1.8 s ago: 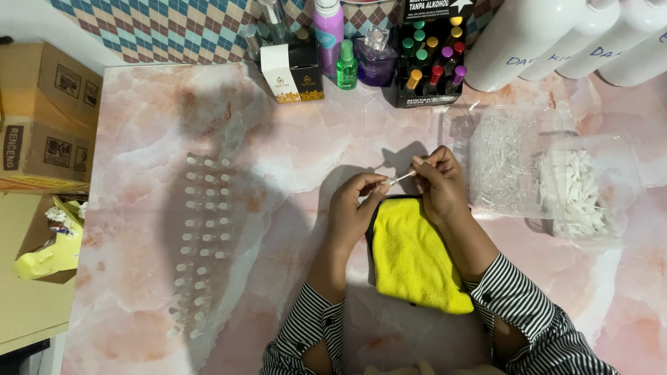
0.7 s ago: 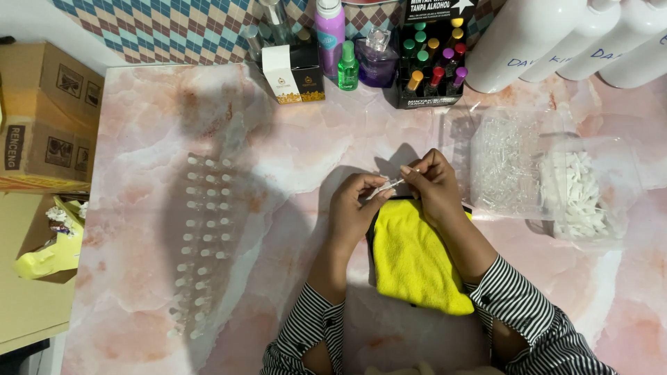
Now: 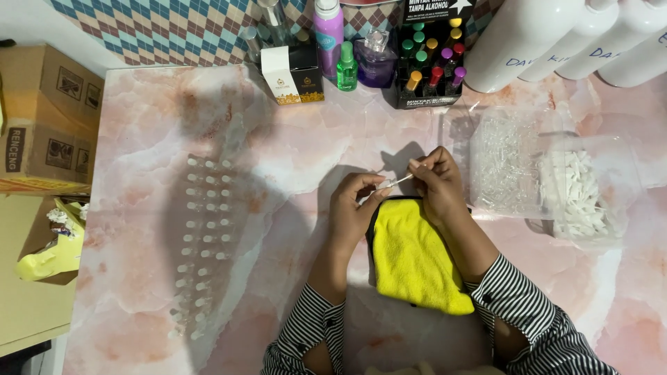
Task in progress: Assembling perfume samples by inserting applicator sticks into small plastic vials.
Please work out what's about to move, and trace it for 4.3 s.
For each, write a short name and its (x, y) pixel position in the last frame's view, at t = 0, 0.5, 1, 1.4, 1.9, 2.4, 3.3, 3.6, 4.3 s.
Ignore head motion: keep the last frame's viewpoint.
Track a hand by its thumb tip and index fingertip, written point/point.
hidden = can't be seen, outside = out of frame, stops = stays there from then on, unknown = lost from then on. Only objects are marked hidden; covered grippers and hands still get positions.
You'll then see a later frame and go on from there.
left hand: (391, 188)/(385, 178) (382, 181)/(385, 193) (389, 184)/(386, 182) (393, 192)/(386, 182) (393, 189)/(389, 183) (384, 182)/(385, 198) (387, 182)/(386, 195) (393, 188)/(388, 185) (394, 191)/(388, 183)
right hand: (412, 160)/(424, 168) (412, 160)/(424, 167) (407, 164)/(420, 171) (402, 166)/(416, 172) (412, 159)/(426, 168) (412, 159)/(426, 168) (398, 166)/(413, 173) (404, 165)/(418, 172) (407, 164)/(421, 171)

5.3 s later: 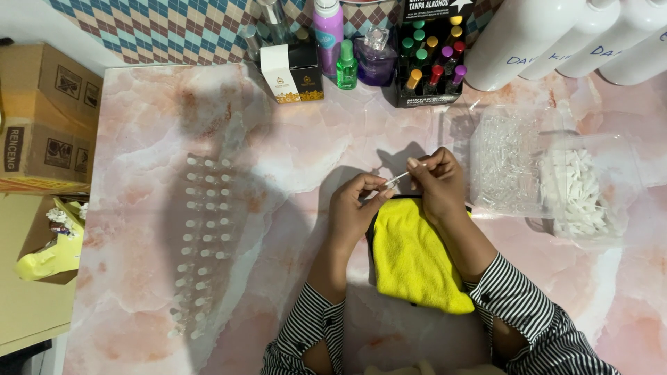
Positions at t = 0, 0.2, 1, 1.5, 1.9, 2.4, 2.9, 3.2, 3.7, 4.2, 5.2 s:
white cotton swab: (404, 174) (400, 177) (400, 178) (399, 182) (407, 215) (417, 240) (433, 262) (454, 263) (501, 257) (505, 250) (516, 259)
small clear vial: (382, 186) (381, 186) (382, 186) (385, 193) (395, 227) (406, 255) (422, 271) (445, 268) (499, 261) (499, 249) (490, 249)
yellow cloth with black trim: (415, 256) (415, 256) (415, 256) (415, 256) (415, 256) (415, 256) (415, 256) (416, 294) (434, 314) (461, 337) (461, 337)
left hand: (396, 191)/(387, 183) (394, 186)/(388, 182) (387, 183)/(389, 189) (387, 192)/(387, 196) (395, 228)/(391, 228) (405, 258)/(400, 258) (421, 275)/(417, 269) (445, 274)/(445, 264) (506, 271)/(501, 258) (500, 256)/(496, 245) (496, 252)/(492, 241)
right hand: (410, 159)/(425, 168) (402, 163)/(417, 169) (402, 164)/(415, 171) (400, 172)/(415, 177) (405, 205)/(421, 206) (411, 231)/(427, 232) (434, 252)/(448, 252) (459, 265)/(475, 256) (502, 266)/(514, 258) (513, 261)/(524, 256) (573, 211)/(595, 209)

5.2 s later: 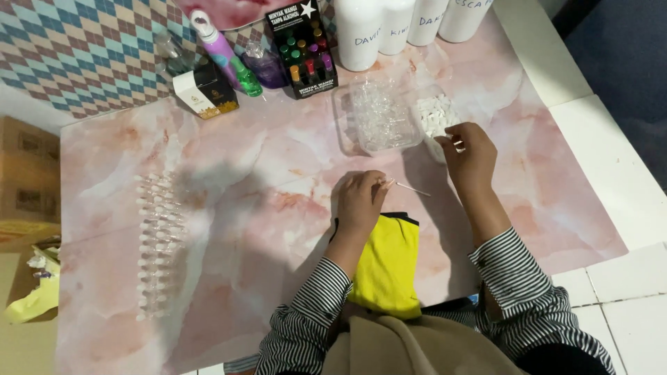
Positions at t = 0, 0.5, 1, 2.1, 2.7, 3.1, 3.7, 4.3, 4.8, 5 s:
small clear vial: (384, 184) (333, 199) (310, 211) (308, 211) (308, 210) (314, 211) (268, 231) (193, 260) (183, 254) (184, 255)
white applicator stick with cap: (454, 143) (358, 187) (330, 201) (319, 206) (314, 207) (316, 210) (270, 228) (191, 257) (180, 249) (181, 250)
yellow cloth with black trim: (384, 264) (373, 267) (373, 266) (367, 268) (367, 268) (369, 270) (360, 272) (351, 261) (354, 254) (354, 254)
left hand: (389, 186)/(383, 178) (338, 204)/(330, 198) (316, 212)/(310, 207) (313, 215)/(307, 208) (313, 213)/(306, 207) (316, 215)/(312, 202) (274, 236)/(266, 226) (196, 267)/(181, 256) (191, 264)/(177, 256) (185, 263)/(174, 255)
right hand: (438, 140)/(449, 132) (363, 178)/(370, 179) (335, 190)/(346, 192) (327, 198)/(327, 204) (321, 204)/(324, 204) (318, 210)/(328, 204) (269, 231)/(274, 220) (198, 245)/(192, 237) (182, 245)/(183, 234) (191, 246)/(187, 235)

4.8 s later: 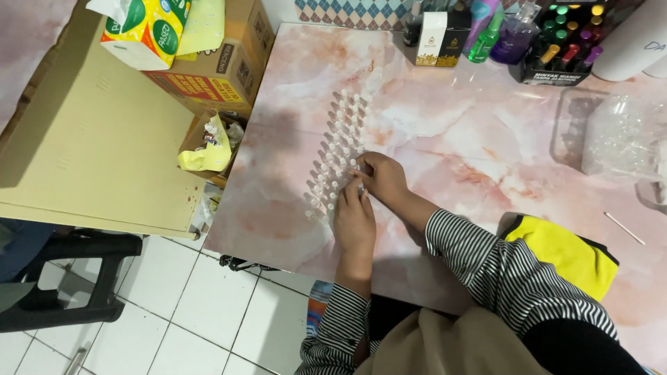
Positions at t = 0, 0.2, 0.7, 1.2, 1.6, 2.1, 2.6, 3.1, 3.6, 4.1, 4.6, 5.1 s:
small clear vial: hidden hidden hidden hidden hidden hidden hidden hidden hidden hidden (640, 135) (634, 199)
white applicator stick with cap: hidden hidden hidden hidden hidden hidden hidden hidden (657, 187) (648, 165) (637, 141) (640, 205)
yellow cloth with black trim: (563, 258) (563, 258) (563, 258) (563, 258) (563, 258) (556, 281) (547, 286) (533, 277) stops
left hand: (364, 192)/(358, 178) (362, 188)/(358, 176) (359, 183)/(356, 172) (360, 183)/(355, 170) (363, 186)/(353, 169) (430, 215)/(414, 189) (611, 265)/(617, 232) (645, 260)/(646, 232) (665, 254)/(651, 228) (650, 252)/(647, 228) (660, 253)/(646, 237) (626, 214)/(653, 204)
right hand: (353, 172)/(357, 162) (360, 176)/(361, 164) (364, 177)/(367, 164) (363, 177)/(364, 168) (371, 184)/(374, 167) (468, 231)/(468, 212) (616, 234)/(619, 222) outside (661, 195)/(660, 183) (612, 160)/(611, 144) (631, 142)/(637, 134) (631, 207)/(644, 203)

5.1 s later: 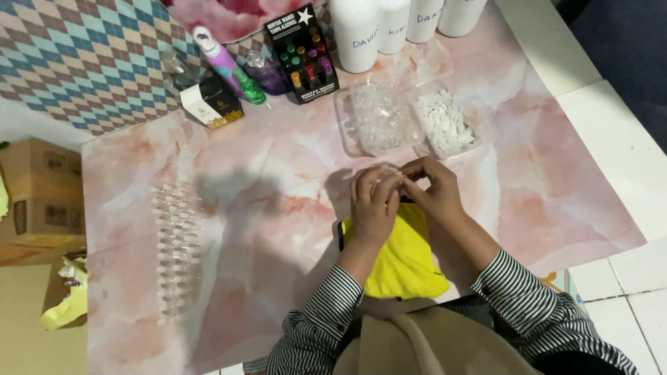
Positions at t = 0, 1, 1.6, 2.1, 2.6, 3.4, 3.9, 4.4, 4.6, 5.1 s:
white cotton swab: hidden (359, 176) (353, 176) (342, 188) stops
small clear vial: (392, 173) (332, 200) stops
left hand: (394, 187)/(398, 174) (344, 202)/(335, 191) (340, 198)/(329, 190) (341, 199)/(330, 191) (334, 196)/(331, 193) (339, 201)/(330, 190) stops
right hand: (396, 178)/(403, 171) (360, 185)/(362, 176) (357, 173)/(366, 165) (347, 184)/(355, 180) stops

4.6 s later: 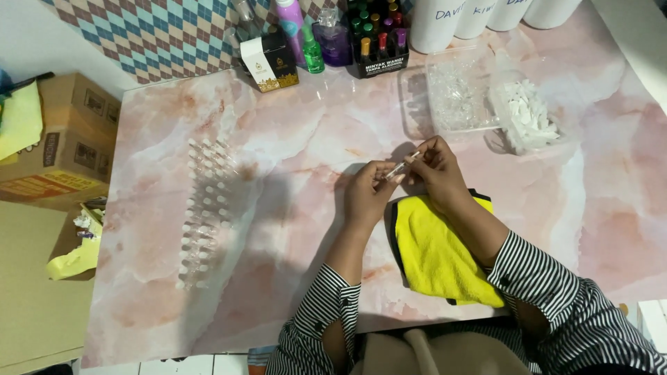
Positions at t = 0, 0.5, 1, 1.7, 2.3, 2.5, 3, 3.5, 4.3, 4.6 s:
white cotton swab: (403, 165) (403, 163) (404, 164) (391, 163) (420, 147) (416, 151) (404, 162) stops
small clear vial: (393, 173) (392, 171) (390, 173) (376, 162) (388, 165) (388, 167) (388, 169) stops
left hand: (399, 177)/(393, 166) (399, 176)/(392, 164) (388, 164)/(395, 176) (368, 158)/(370, 153) (395, 168)/(387, 159) (396, 168)/(388, 161) (401, 170)/(392, 160) (401, 175)/(392, 166) stops
right hand: (407, 158)/(416, 153) (407, 157)/(417, 153) (406, 158)/(415, 154) (396, 166)/(391, 163) (417, 151)/(430, 134) (418, 152)/(431, 136) (415, 155)/(423, 157) stops

